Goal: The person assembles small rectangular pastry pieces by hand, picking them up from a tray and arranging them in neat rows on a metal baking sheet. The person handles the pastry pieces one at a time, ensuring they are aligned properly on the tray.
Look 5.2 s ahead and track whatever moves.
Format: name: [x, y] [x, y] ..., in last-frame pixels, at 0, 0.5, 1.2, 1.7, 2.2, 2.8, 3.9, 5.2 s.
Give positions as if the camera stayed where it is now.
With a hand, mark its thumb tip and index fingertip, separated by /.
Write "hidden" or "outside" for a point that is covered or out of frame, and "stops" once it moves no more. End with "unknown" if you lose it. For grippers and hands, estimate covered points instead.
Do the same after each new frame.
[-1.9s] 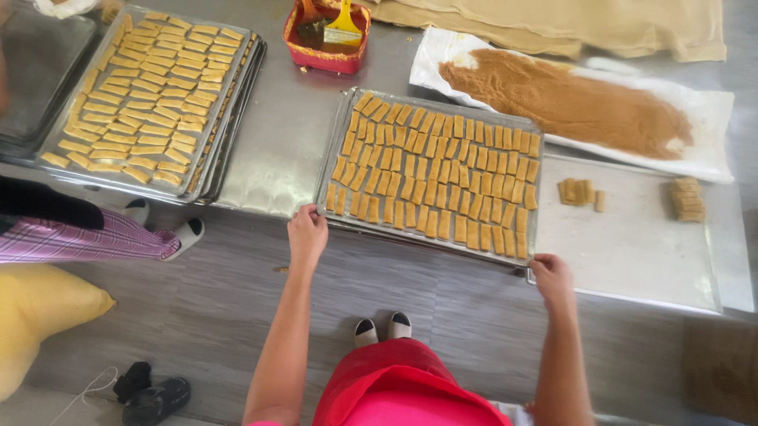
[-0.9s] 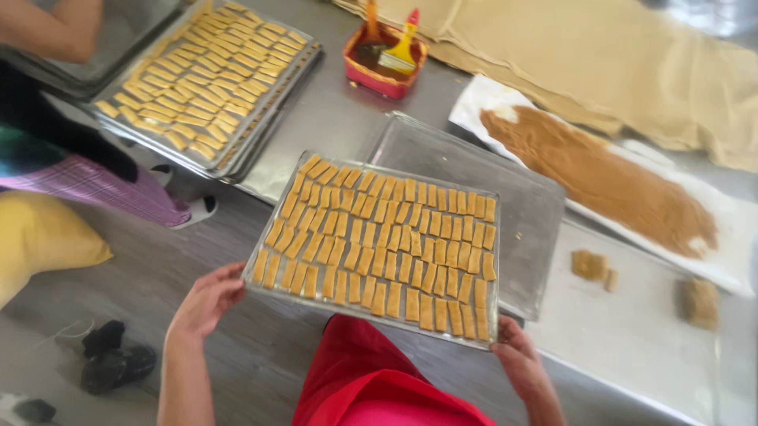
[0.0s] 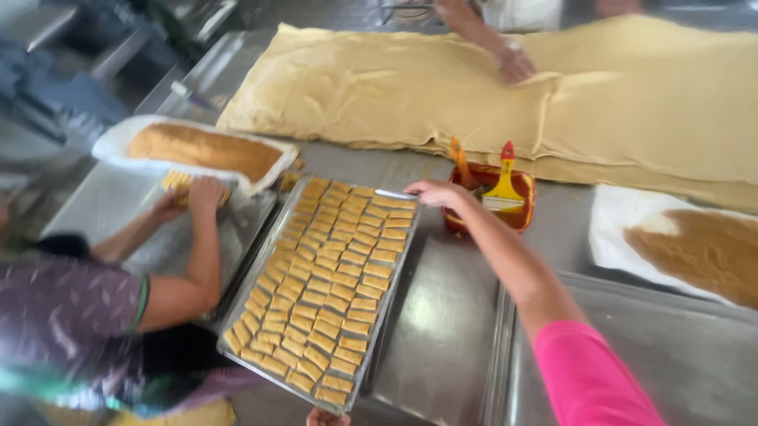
baking sheet full of pastry pieces: [326, 288] [319, 275] stops
light metal baking tray: outside outside outside outside outside outside outside [647, 388]
small bunch of pastry pieces: outside outside outside outside outside outside outside [562, 309]
left hand: [351, 397]/[335, 377] [344, 368]/[330, 351] outside outside outside outside outside [551, 317]/[548, 297]
right hand: [419, 202]/[401, 194] [415, 205]/[401, 197] outside outside outside outside outside [577, 314]/[586, 294]

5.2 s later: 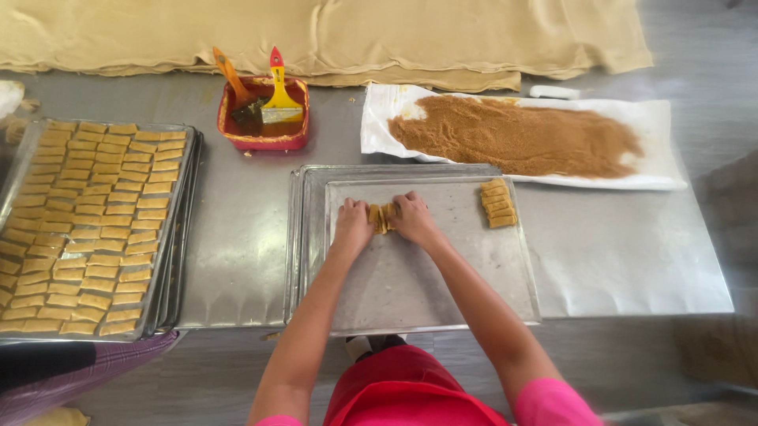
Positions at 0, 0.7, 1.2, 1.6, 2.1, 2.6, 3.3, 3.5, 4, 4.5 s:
small bunch of pastry pieces: [383, 218] [371, 284] [350, 314] [351, 316] [365, 310] [367, 323] [358, 310] stops
few stuck-together pastry pieces: hidden hidden [395, 264] [395, 264] [395, 264] [395, 264] [399, 257] [401, 276] [398, 296] [384, 294]
left hand: [371, 224]/[366, 207] [361, 284]/[364, 268] [351, 302]/[354, 291] [346, 307]/[348, 295] [368, 305]/[367, 293] [371, 329]/[372, 304] [401, 261]/[396, 247] [401, 277]/[396, 263] [392, 304]/[394, 295] [367, 282]/[373, 274]
right hand: [389, 216]/[393, 198] [385, 273]/[379, 260] [367, 299]/[360, 288] [378, 294]/[368, 282] [384, 297]/[381, 286] [391, 310]/[389, 295] [407, 265]/[410, 252] [413, 279]/[410, 266] [424, 299]/[423, 289] [398, 296]/[385, 277]

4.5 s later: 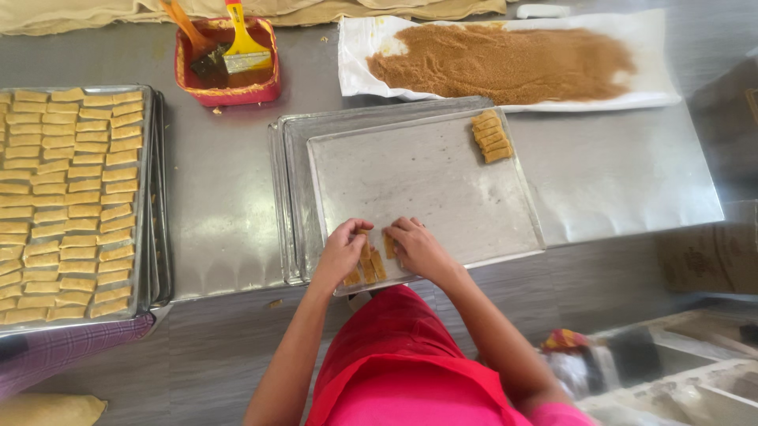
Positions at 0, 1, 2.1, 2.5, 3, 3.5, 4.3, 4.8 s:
few stuck-together pastry pieces: [385, 245] [413, 246] [429, 248] [434, 248] [425, 247] [435, 261] stops
left hand: [365, 236]/[371, 227] [402, 262]/[399, 244] [424, 241]/[430, 233] [425, 242]/[427, 233] [418, 260]/[414, 237] [426, 260]/[419, 238] [441, 258]/[433, 241] [430, 258]/[424, 241]
right hand: [399, 247]/[384, 229] [424, 255]/[424, 247] [437, 242]/[436, 235] [447, 241]/[444, 233] [442, 249]/[434, 233] [468, 228]/[461, 216] [483, 159]/[502, 149] [479, 159]/[502, 145]

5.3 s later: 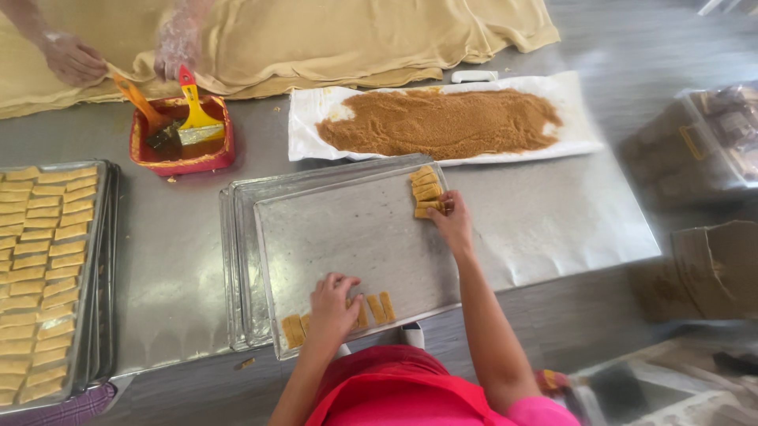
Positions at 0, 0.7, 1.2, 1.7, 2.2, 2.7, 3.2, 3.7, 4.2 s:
handful of stacked pastry pieces: [429, 207] [400, 266] [394, 280] [368, 277] [364, 272] [347, 274] [360, 277] [317, 288] [378, 288]
rectangular pastry piece: hidden hidden hidden hidden [386, 271] [383, 265] [387, 282] [394, 298] [406, 297]
left hand: [360, 298]/[358, 283] [402, 276]/[400, 262] [394, 284]/[395, 275] [366, 274]/[372, 266] [364, 268]/[372, 260] [366, 280]/[359, 268] [376, 283]/[374, 274] [336, 285]/[332, 279] [389, 290]/[389, 284]
right hand: [427, 208]/[440, 198] [417, 272]/[417, 248] [407, 274]/[401, 263] [419, 252]/[415, 244] [398, 283]/[385, 257] [387, 281]/[385, 273] [393, 283]/[389, 276] [397, 292]/[391, 285] [409, 301]/[407, 285]

